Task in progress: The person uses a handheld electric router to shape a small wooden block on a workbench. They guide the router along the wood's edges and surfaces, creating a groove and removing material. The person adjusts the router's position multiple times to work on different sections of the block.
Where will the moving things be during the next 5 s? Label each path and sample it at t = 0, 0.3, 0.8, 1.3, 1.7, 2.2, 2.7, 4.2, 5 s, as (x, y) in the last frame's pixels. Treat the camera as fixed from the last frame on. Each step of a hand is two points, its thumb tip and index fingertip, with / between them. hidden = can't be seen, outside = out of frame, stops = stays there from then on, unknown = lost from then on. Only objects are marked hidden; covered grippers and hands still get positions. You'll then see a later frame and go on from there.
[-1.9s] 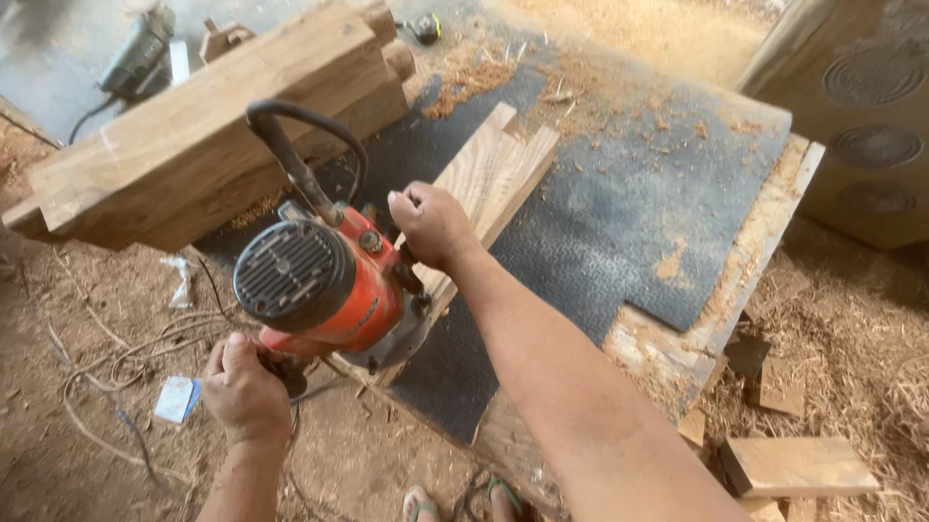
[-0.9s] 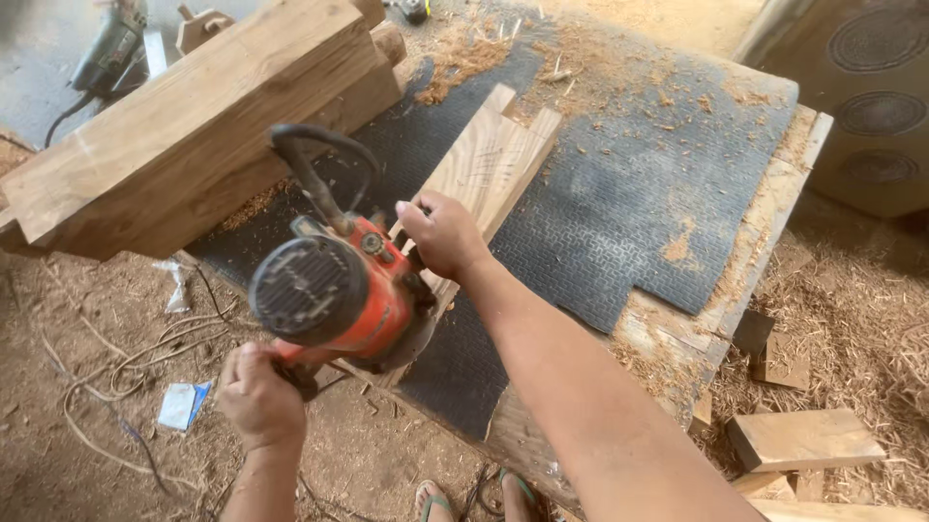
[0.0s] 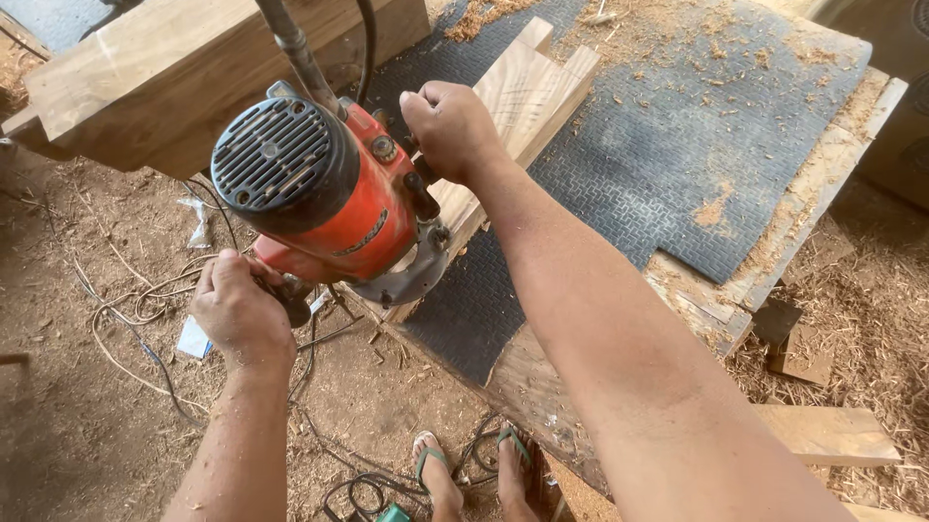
red and black electric router: (325, 200) (326, 204) (341, 216) (316, 198) (319, 199) (319, 199) (324, 202) (323, 206) (330, 201)
right hand: (411, 98)/(419, 131) (407, 99)/(418, 133) (398, 100)/(410, 127) (401, 93)/(416, 124) (402, 95)/(417, 125) (398, 92)/(410, 120) stops

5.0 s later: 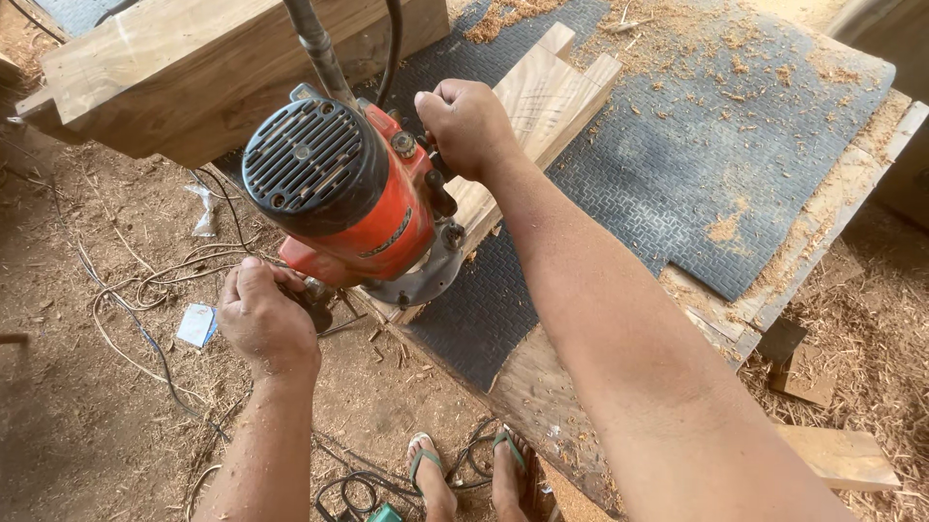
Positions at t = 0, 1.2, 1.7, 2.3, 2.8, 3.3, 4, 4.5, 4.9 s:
red and black electric router: (351, 200) (352, 202) (349, 204) (350, 201) (348, 196) (349, 197) (348, 201) (354, 212) (361, 220)

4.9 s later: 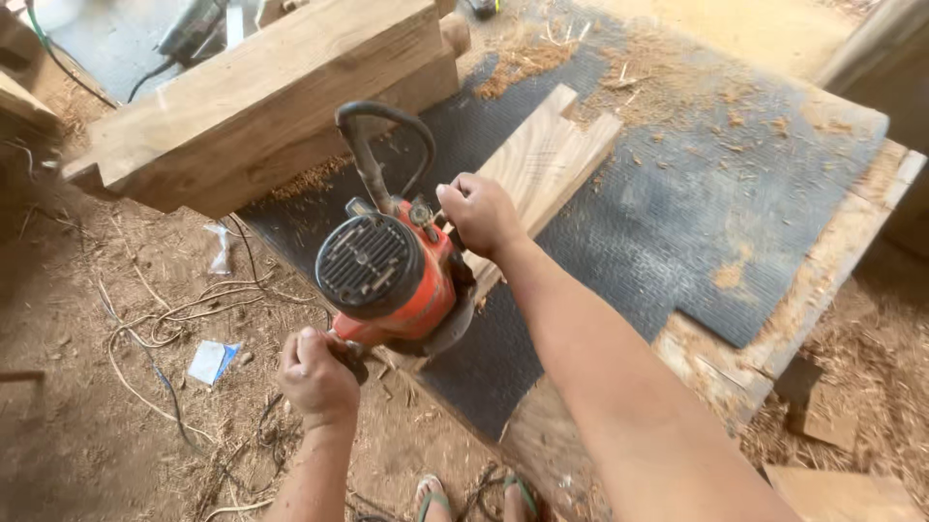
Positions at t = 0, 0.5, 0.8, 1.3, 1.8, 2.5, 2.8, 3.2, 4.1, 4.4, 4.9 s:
red and black electric router: (393, 283) (372, 266) (374, 264) (372, 265) (373, 267) (372, 270) (372, 267) (369, 265) (374, 266) (380, 275) (370, 271)
left hand: (305, 327)/(327, 337) (291, 316)/(307, 336) (286, 321)/(306, 335) (287, 315)/(305, 329) (291, 321)/(310, 335) (296, 331)/(319, 343) (295, 329)/(319, 341) (294, 328)/(318, 340) (297, 326)/(321, 335) (300, 330)/(319, 342) (281, 334)/(304, 346)

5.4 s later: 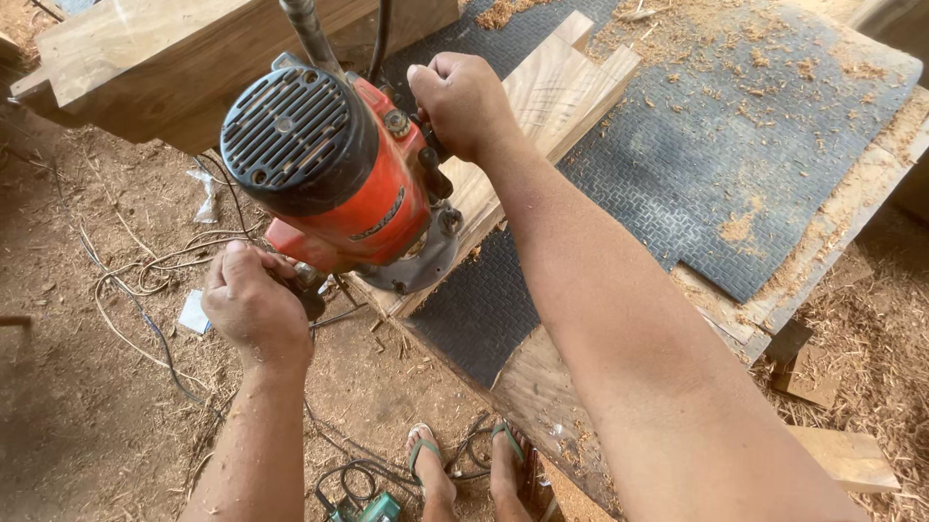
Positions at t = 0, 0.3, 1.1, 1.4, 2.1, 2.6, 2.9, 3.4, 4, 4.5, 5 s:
red and black electric router: (341, 178) (338, 174) (337, 185) (337, 183) (352, 197) (343, 189) (343, 188) (346, 186) (347, 179) (344, 189) (346, 190)
left hand: (239, 250)/(259, 264) (235, 244)/(262, 260) (238, 252)/(265, 263) (237, 253)/(265, 262) (251, 247)/(273, 262) (243, 258)/(267, 272) (245, 261)/(267, 274) (246, 258)/(275, 272) (244, 254)/(273, 268) (247, 262)/(273, 274) (249, 264)/(274, 276)

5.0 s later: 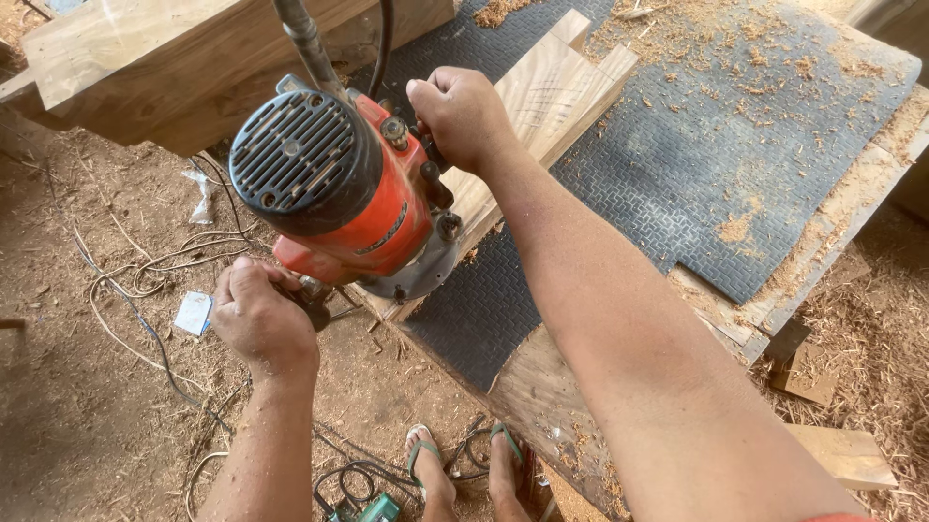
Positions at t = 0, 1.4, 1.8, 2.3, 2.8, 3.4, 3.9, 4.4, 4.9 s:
red and black electric router: (341, 191) (351, 195) (497, 184) (390, 192) (358, 205) (348, 210) (351, 218) (356, 221) (371, 205)
left hand: (243, 267)/(268, 278) (121, 199)/(113, 163) outside/(11, 370) (146, 158)/(151, 135) (240, 250)/(252, 263) (253, 264)/(269, 271) (265, 278)/(276, 288) (273, 282)/(285, 291) (255, 247)/(279, 270)
right hand: (416, 85)/(426, 117) (485, 119)/(479, 108) (580, 109)/(562, 105) (481, 91)/(483, 134) (448, 96)/(462, 133) (441, 103)/(449, 133) (445, 118)/(454, 147) (451, 121)/(452, 144) (437, 92)/(445, 122)

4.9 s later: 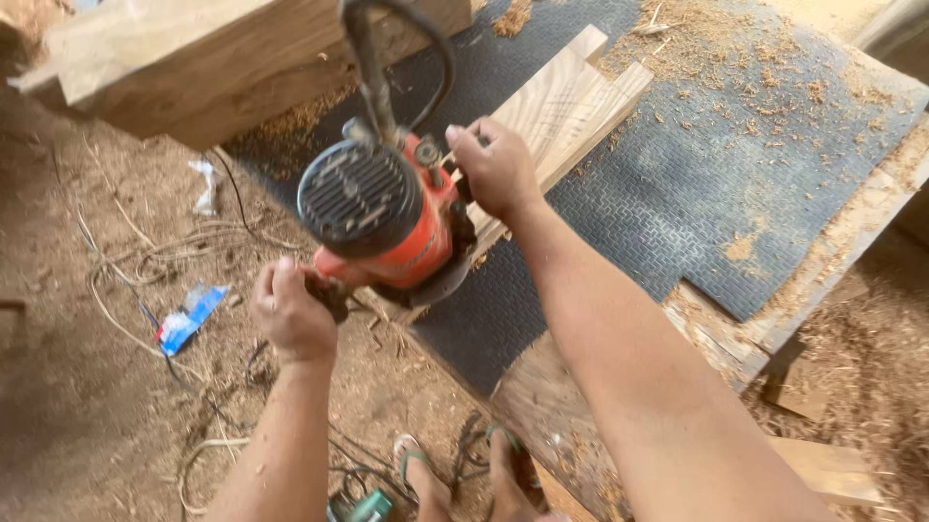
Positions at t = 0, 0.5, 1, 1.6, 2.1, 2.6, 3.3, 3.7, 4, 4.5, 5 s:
red and black electric router: (388, 225) (387, 219) (393, 209) (401, 215) (439, 360) outside (411, 280) (401, 254) (408, 255) (404, 249) (404, 247)
left hand: (281, 258)/(301, 280) (247, 219)/(276, 249) (285, 107)/(300, 140) (309, 151)/(302, 160) (320, 249)/(331, 250) outside (320, 174)/(326, 158) (324, 123)/(330, 166) (336, 125)/(338, 171) (330, 119)/(336, 165) (329, 116)/(335, 164)
right hand: (452, 128)/(457, 153) (475, 133)/(475, 164) (515, 194)/(501, 222) (509, 223)/(507, 242) (574, 442)/(560, 420) outside (533, 360)/(520, 353) (525, 314)/(507, 307) (518, 290)/(512, 290) (514, 314)/(497, 308) (525, 310)/(507, 310)

